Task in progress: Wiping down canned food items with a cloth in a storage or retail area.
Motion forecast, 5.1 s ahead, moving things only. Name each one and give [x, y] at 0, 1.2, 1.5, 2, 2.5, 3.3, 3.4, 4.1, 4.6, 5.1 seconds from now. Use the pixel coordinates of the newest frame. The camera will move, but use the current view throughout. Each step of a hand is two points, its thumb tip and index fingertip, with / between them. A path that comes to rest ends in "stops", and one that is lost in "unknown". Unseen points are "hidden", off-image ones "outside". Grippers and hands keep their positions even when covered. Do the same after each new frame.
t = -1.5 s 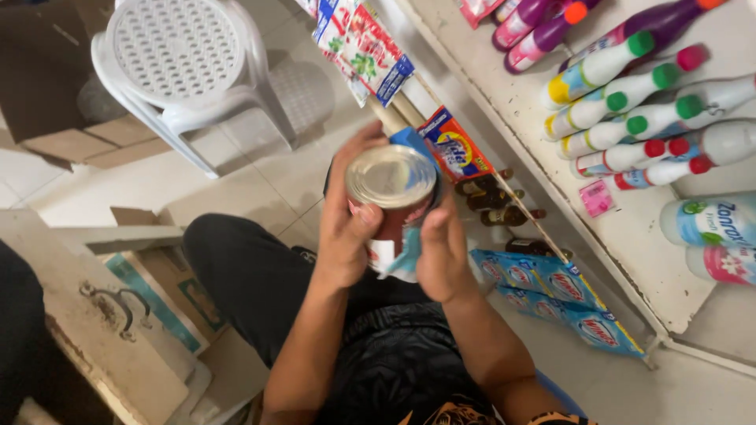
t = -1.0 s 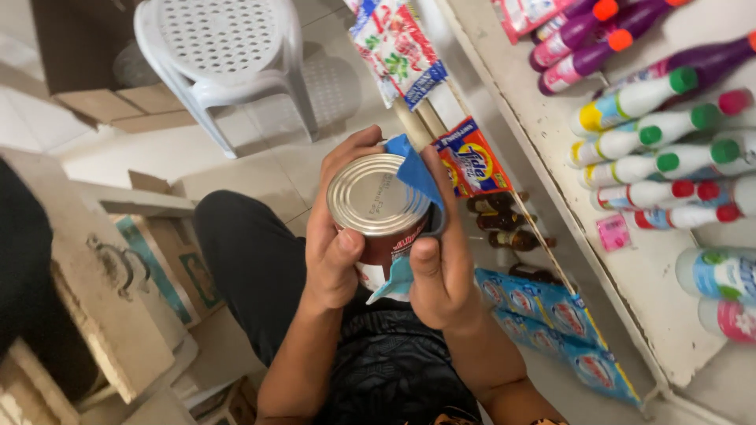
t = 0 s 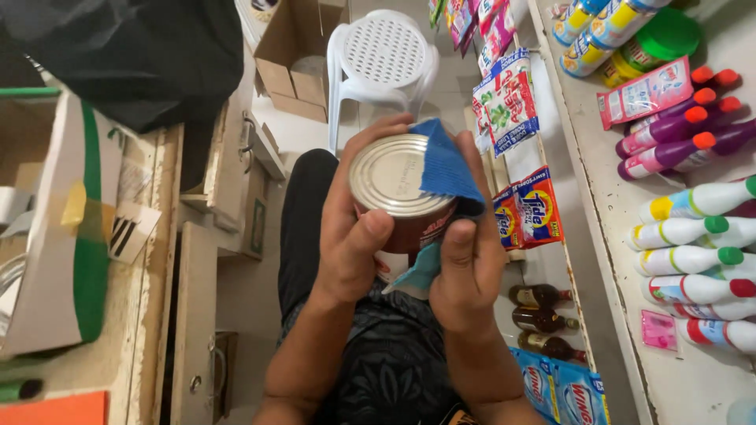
brown Alpine milk can: [403, 196] [426, 217] [424, 220] [431, 195] [410, 190] [349, 208] [346, 221] [375, 259] [421, 229] [440, 249]
blue, grey and teal striped cloth: [449, 189] [476, 187] [450, 231] [481, 198] [428, 216] [382, 234] [381, 251] [449, 229] [455, 259] [498, 249]
left hand: [390, 218]/[403, 125] [415, 241]/[435, 164] [394, 202]/[433, 157] [448, 215]/[419, 134] [415, 195]/[412, 142] [388, 228]/[343, 148] [376, 243]/[332, 147] [383, 296]/[361, 192] [416, 247]/[396, 156] [465, 296]/[433, 178]
right hand: [468, 219]/[476, 141] [487, 236]/[476, 176] [462, 242]/[456, 181] [465, 221]/[473, 171] [424, 240]/[445, 169] [357, 257]/[387, 169] [375, 248]/[393, 148] [454, 264]/[453, 192] [447, 274]/[487, 190] [502, 266]/[507, 223]

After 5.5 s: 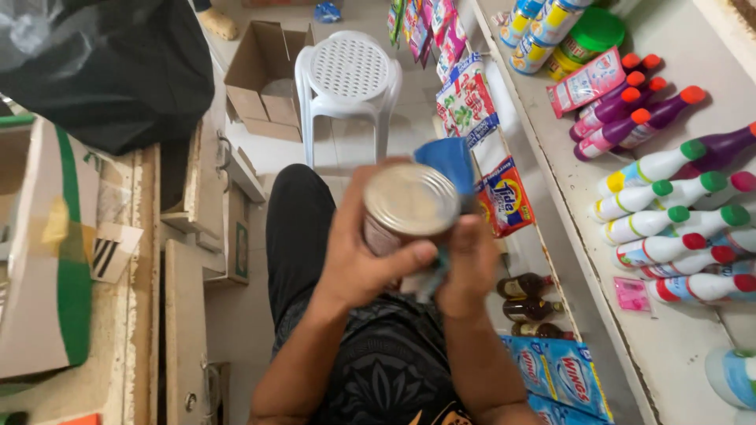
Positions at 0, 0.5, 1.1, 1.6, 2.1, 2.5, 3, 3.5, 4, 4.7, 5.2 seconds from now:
brown Alpine milk can: [408, 215] [375, 210] [385, 162] [352, 154] [412, 196] [410, 196] [404, 201] [385, 181] [393, 185] [390, 231] [376, 179]
blue, grey and teal striped cloth: [451, 183] [423, 254] [407, 245] [448, 209] [446, 175] [461, 186] [425, 176] [418, 194] [408, 189] [426, 229] [403, 165]
left hand: [431, 248]/[402, 161] [405, 242]/[335, 151] [420, 179]/[343, 116] [383, 156]/[320, 99] [420, 223]/[404, 137] [432, 240]/[395, 137] [448, 217]/[400, 148] [433, 205]/[381, 134] [432, 211]/[392, 138] [389, 254]/[415, 184] [415, 207]/[372, 137]
right hand: [465, 224]/[447, 185] [442, 245]/[406, 208] [438, 197]/[394, 181] [490, 200]/[464, 173] [474, 165]/[432, 132] [470, 202]/[459, 157] [428, 184]/[418, 151] [425, 221]/[405, 182] [406, 205]/[397, 171] [450, 256]/[410, 205] [379, 209]/[368, 175]

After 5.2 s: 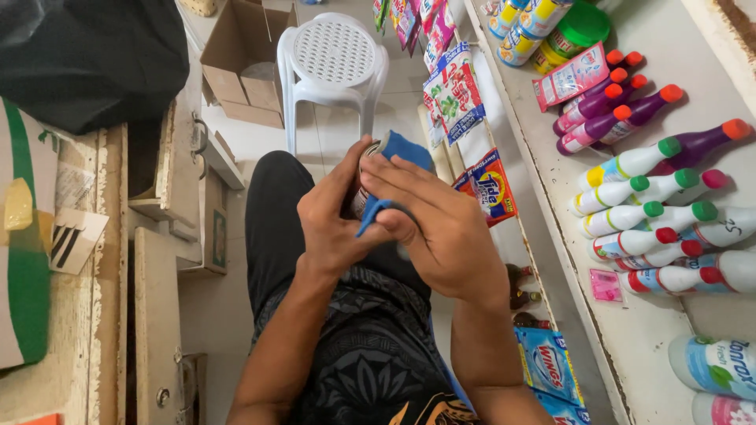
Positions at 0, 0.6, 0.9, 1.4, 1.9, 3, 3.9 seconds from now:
brown Alpine milk can: [370, 183] [389, 182] [409, 194] [414, 199] [422, 209] [395, 224] [411, 194]
blue, grey and teal striped cloth: [399, 171] [416, 195] [472, 142] [487, 137] [502, 158] [417, 209] [441, 231]
left hand: [408, 212]/[366, 140] [425, 216]/[382, 136] [441, 228]/[402, 150] [445, 238]/[413, 157] [446, 242]/[419, 166] [414, 257]/[378, 123] [434, 245]/[398, 139]
right hand: [375, 216]/[363, 180] [432, 188]/[423, 152] [515, 102]/[492, 143] [565, 103]/[522, 74] [565, 146]/[534, 109] [437, 222]/[417, 193] [409, 241]/[456, 184]

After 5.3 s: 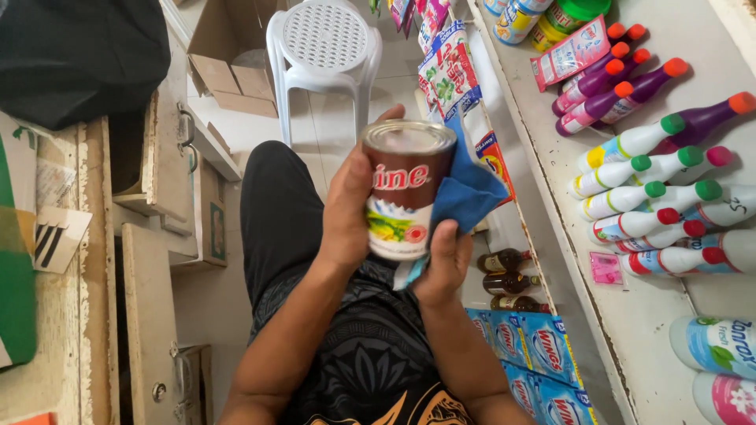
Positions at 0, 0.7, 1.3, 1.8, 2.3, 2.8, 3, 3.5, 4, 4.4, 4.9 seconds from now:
brown Alpine milk can: [404, 189] [421, 194] [403, 169] [418, 195] [394, 167] [374, 181] [391, 169] [415, 196] [379, 181] [364, 158] [350, 137]
blue, grey and teal striped cloth: [463, 192] [479, 170] [456, 178] [470, 156] [423, 192] [433, 198] [435, 190] [477, 191] [441, 205] [400, 240] [400, 224]
left hand: [360, 160]/[397, 114] [432, 241]/[408, 126] [419, 185]/[368, 111] [417, 235]/[403, 136] [399, 194]/[372, 121] [372, 221]/[349, 119] [376, 180]/[349, 110] [441, 250]/[397, 133] [349, 194]/[321, 125] [413, 199]/[320, 142] [393, 169]/[275, 93]
right hand: [451, 228]/[431, 198] [492, 229]/[459, 185] [458, 219]/[437, 182] [472, 208]/[448, 176] [408, 222]/[441, 169] [425, 225]/[426, 195] [420, 217]/[439, 180] [438, 216]/[463, 140] [444, 237]/[438, 174] [435, 196]/[401, 189] [437, 181]/[398, 173]

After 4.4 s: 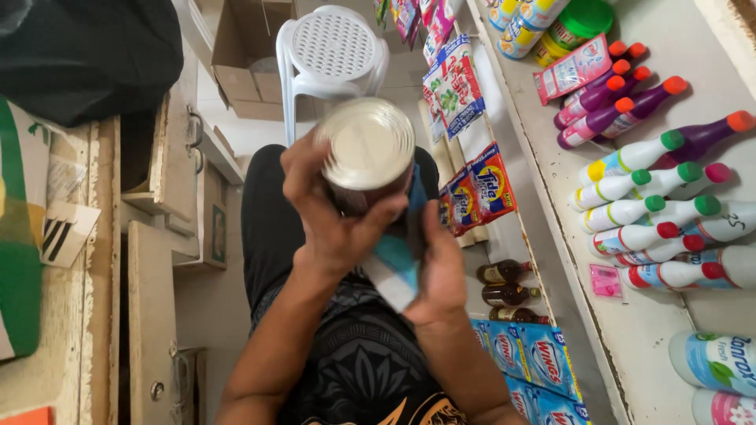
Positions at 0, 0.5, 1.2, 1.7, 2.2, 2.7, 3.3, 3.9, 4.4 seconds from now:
brown Alpine milk can: [367, 159] [354, 138] [389, 168] [389, 174] [349, 200] [353, 177] [358, 183] stops
blue, grey and teal striped cloth: [402, 242] [402, 226] [428, 184] [423, 196] [396, 228] [378, 231] stops
left hand: [415, 201]/[323, 143] [395, 171]/[281, 94] [411, 206]/[344, 107] [409, 195]/[377, 123] [342, 247]/[348, 136] [357, 223]/[353, 145] [354, 223]/[359, 144] [366, 226]/[361, 139] [363, 221]/[355, 138]
right hand: [437, 199]/[403, 191] [439, 184]/[400, 176] [428, 217]/[443, 148] [402, 220]/[428, 169] [380, 265]/[422, 193] [368, 267]/[418, 195] [351, 263]/[425, 169] [360, 259]/[439, 168] [346, 259]/[430, 170]

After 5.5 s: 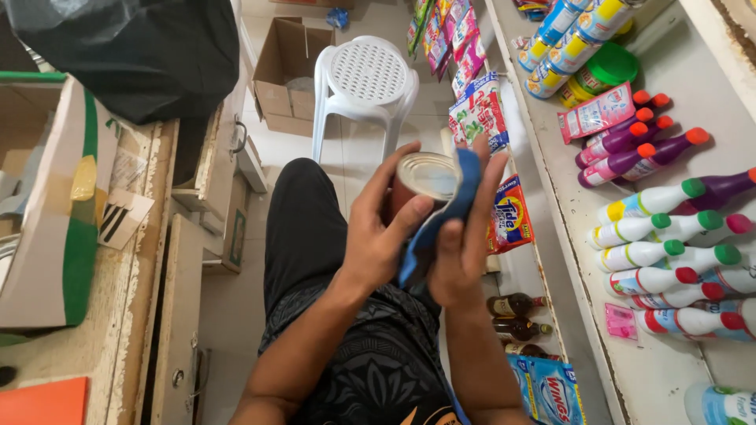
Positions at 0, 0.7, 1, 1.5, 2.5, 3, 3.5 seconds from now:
brown Alpine milk can: [422, 189] [423, 190] [422, 192] [409, 178] [424, 186] stops
blue, grey and teal striped cloth: [443, 218] [430, 234] [437, 216] [414, 224] [423, 226] [422, 230] [416, 235]
left hand: [432, 201]/[419, 144] [426, 202]/[416, 145] [426, 201]/[419, 150] [406, 182]/[401, 137] [422, 192]/[419, 143] [424, 196]/[421, 147] [419, 196]/[415, 145]
right hand: [447, 215]/[496, 155] [429, 234]/[485, 178] [445, 211]/[497, 152] [424, 215]/[464, 156] [441, 219]/[488, 161] [445, 215]/[499, 157] [434, 221]/[486, 167]

